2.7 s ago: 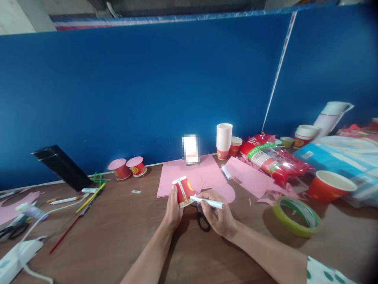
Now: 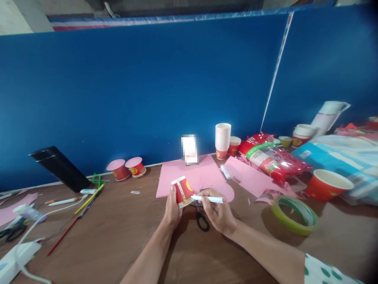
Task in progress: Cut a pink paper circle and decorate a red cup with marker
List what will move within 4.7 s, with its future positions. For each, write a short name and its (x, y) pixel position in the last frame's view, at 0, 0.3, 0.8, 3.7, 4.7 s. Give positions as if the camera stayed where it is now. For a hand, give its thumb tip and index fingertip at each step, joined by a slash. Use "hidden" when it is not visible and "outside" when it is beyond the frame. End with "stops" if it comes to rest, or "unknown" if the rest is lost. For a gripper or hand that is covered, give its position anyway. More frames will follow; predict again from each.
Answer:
white marker: (208, 199) (208, 200) (209, 199) (208, 209) (201, 201)
right hand: (204, 197)/(200, 201) (204, 197)/(199, 200) (205, 196)/(199, 199) (201, 205)/(193, 200) (202, 207)/(193, 194)

